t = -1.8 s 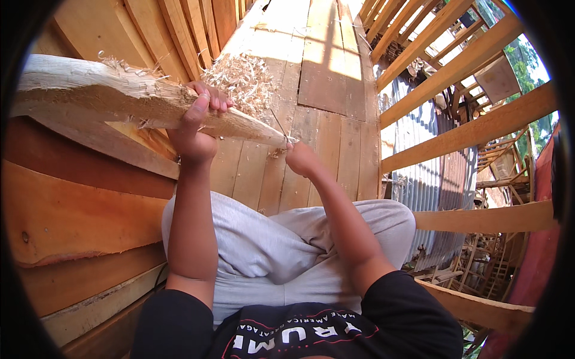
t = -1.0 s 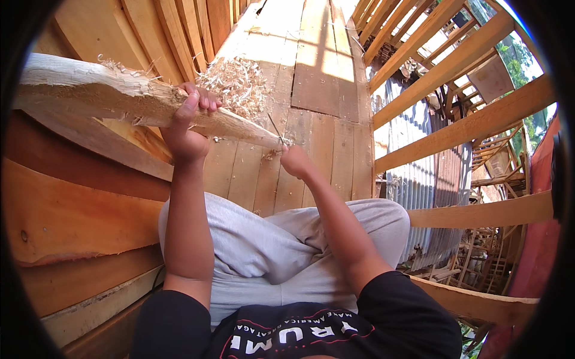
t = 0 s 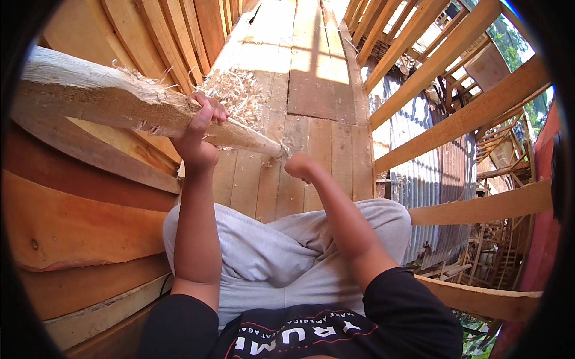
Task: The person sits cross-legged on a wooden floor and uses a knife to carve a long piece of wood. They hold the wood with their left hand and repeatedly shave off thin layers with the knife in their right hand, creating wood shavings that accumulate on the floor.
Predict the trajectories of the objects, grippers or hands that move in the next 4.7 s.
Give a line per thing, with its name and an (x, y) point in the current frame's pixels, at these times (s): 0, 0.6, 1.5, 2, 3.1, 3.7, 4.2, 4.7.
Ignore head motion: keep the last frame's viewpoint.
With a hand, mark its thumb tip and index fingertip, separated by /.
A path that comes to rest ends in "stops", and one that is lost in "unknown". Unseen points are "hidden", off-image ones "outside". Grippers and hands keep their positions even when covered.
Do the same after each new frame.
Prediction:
long tapered wooden stick: (166, 113) (179, 98) (120, 145) (121, 143) (124, 138) (116, 144) (116, 145) (120, 140)
carving knife: (287, 153) (287, 152) (288, 156) (308, 139) (302, 138) (256, 159) (266, 142) (287, 135)
left hand: (204, 110)/(206, 105) (231, 108)/(219, 98) (150, 127)/(150, 114) (155, 123)/(153, 116) (153, 122)/(153, 114) (141, 127)/(142, 114) (141, 128)/(143, 117) (144, 125)/(148, 115)
right hand: (289, 163)/(295, 173) (291, 165)/(297, 167) (299, 158)/(301, 155) (318, 151)/(320, 146) (292, 151)/(297, 143) (260, 169)/(261, 164) (266, 153)/(269, 145) (275, 151)/(285, 141)

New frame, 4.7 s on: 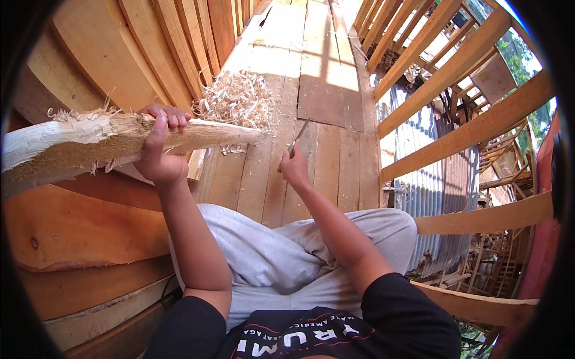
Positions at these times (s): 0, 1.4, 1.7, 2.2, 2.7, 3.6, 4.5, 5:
long tapered wooden stick: (131, 138) (110, 147) (131, 133) (160, 115) (185, 115) (160, 123) (160, 121) (164, 125)
carving knife: (296, 140) (292, 132) (281, 136) (302, 123) (279, 148) (285, 161) (267, 152) (262, 153)
left hand: (157, 124)/(161, 113) (133, 135)/(138, 123) (157, 124)/(162, 115) (215, 115)/(212, 108) (247, 128)/(232, 103) (213, 117)/(199, 119) (193, 112)/(187, 112) (198, 113)/(191, 114)
right hand: (285, 156)/(295, 146) (284, 146)/(289, 133) (280, 141)/(281, 131) (304, 141)/(302, 137) (286, 162)/(285, 160) (283, 161)/(284, 176) (271, 158)/(273, 173) (271, 158)/(274, 174)

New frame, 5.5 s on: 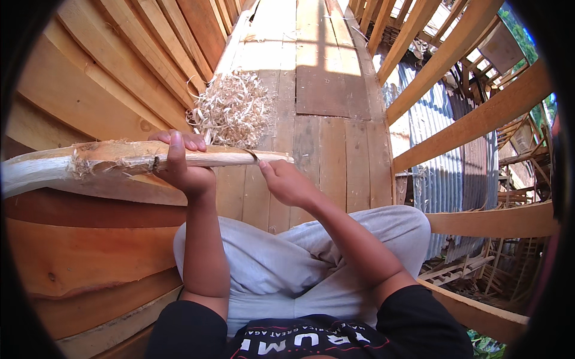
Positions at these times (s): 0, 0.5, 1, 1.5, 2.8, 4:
carving knife: (254, 156) (270, 151) (287, 156) (283, 156) (262, 154) (277, 153)
left hand: (177, 135)/(170, 137) (167, 128)/(169, 137) (164, 128)/(168, 139) (162, 128)/(164, 137) (158, 120)/(167, 132) (160, 121)/(167, 136)
right hand: (269, 159)/(277, 177) (278, 158)/(282, 172) (291, 160)/(293, 178) (286, 160)/(288, 179) (272, 158)/(277, 172) (279, 160)/(282, 178)

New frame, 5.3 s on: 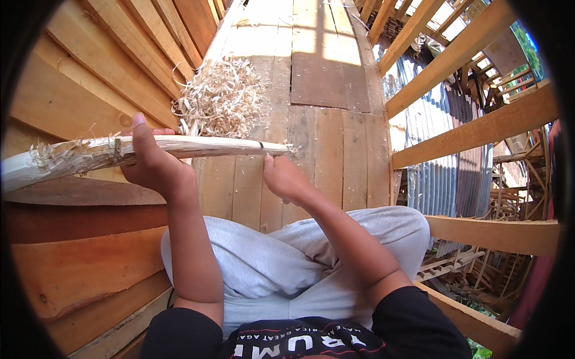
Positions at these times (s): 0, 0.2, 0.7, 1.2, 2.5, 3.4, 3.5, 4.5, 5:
long tapered wooden stick: (117, 150) (118, 146) (124, 152) (128, 141) (120, 147) stops
carving knife: (262, 146) (279, 146) (280, 149) (263, 145) (269, 149) (255, 136) (277, 144) (275, 147) (284, 148)
left hand: (136, 118)/(145, 133) (140, 115)/(149, 130) (146, 119)/(148, 129) (149, 115)/(139, 117) (144, 117)/(149, 127) (143, 109)/(136, 115) (143, 109)/(137, 115) (140, 111)/(136, 120) (142, 116)/(133, 121)
right hand: (270, 157)/(274, 180) (280, 154)/(282, 176) (282, 155)/(285, 176) (271, 155)/(271, 167) (286, 171)/(291, 181) (274, 151)/(276, 161) (278, 150)/(280, 162) (281, 156)/(288, 174) (290, 166)/(297, 179)

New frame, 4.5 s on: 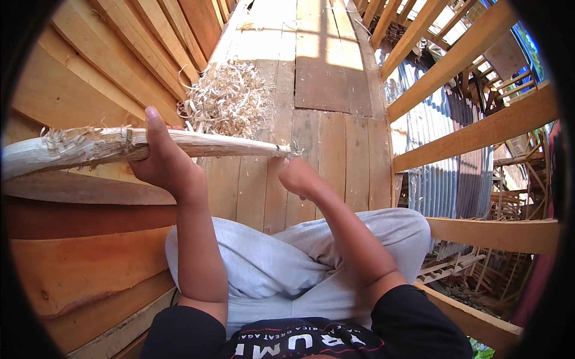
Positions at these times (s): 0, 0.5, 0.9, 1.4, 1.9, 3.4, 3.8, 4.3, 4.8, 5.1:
long tapered wooden stick: (130, 144) (130, 145) (141, 141) (169, 127) (140, 145) (82, 181) (82, 181) (81, 182) (83, 180) (85, 175)
carving knife: (279, 150) (288, 151) (288, 149) (291, 151) (293, 156) (325, 139) (329, 140) (312, 188) (317, 127) (321, 137)
left hand: (149, 111)/(145, 121) (151, 117)/(141, 121) (167, 111)/(147, 115) (218, 102)/(178, 101) (166, 117)/(155, 122) (105, 151)/(94, 156) (104, 150)/(95, 156) (105, 150)/(94, 157) (108, 148)/(97, 155) (113, 145)/(103, 153)
right hand: (285, 159)/(291, 176) (294, 168)/(300, 182) (290, 166)/(297, 170) (292, 166)/(297, 169) (297, 179)/(299, 176) (337, 151)/(339, 145) (342, 153)/(344, 145) (327, 178)/(325, 171) (325, 142)/(328, 138) (310, 151)/(315, 151)

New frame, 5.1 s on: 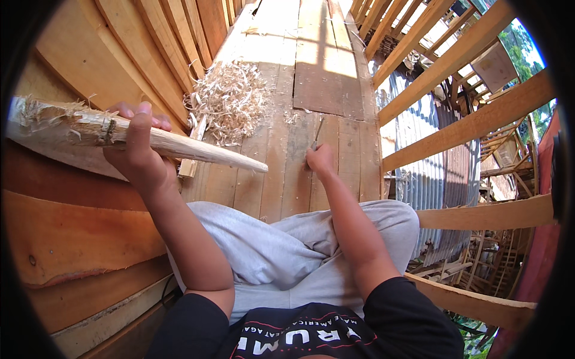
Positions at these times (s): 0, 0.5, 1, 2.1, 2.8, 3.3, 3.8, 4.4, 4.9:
long tapered wooden stick: (108, 131) (114, 127) (123, 124) (150, 110) (142, 117) stops
carving knife: (316, 137) (305, 133) (288, 134) (271, 141) (259, 135) (264, 136) (254, 138) (266, 135) (260, 139)
left hand: (143, 106)/(130, 113) (150, 102)/(138, 108) (160, 106)/(148, 107) (192, 96)/(173, 94) (180, 100)/(168, 104) (175, 98)/(163, 104) stops
right hand: (306, 150)/(310, 151) (298, 143)/(303, 143) (293, 145)/(295, 145) (278, 148)/(275, 167) (265, 141)/(266, 157) (272, 145)/(269, 166) (261, 143)/(262, 161) (272, 147)/(270, 164) (266, 146)/(268, 158)

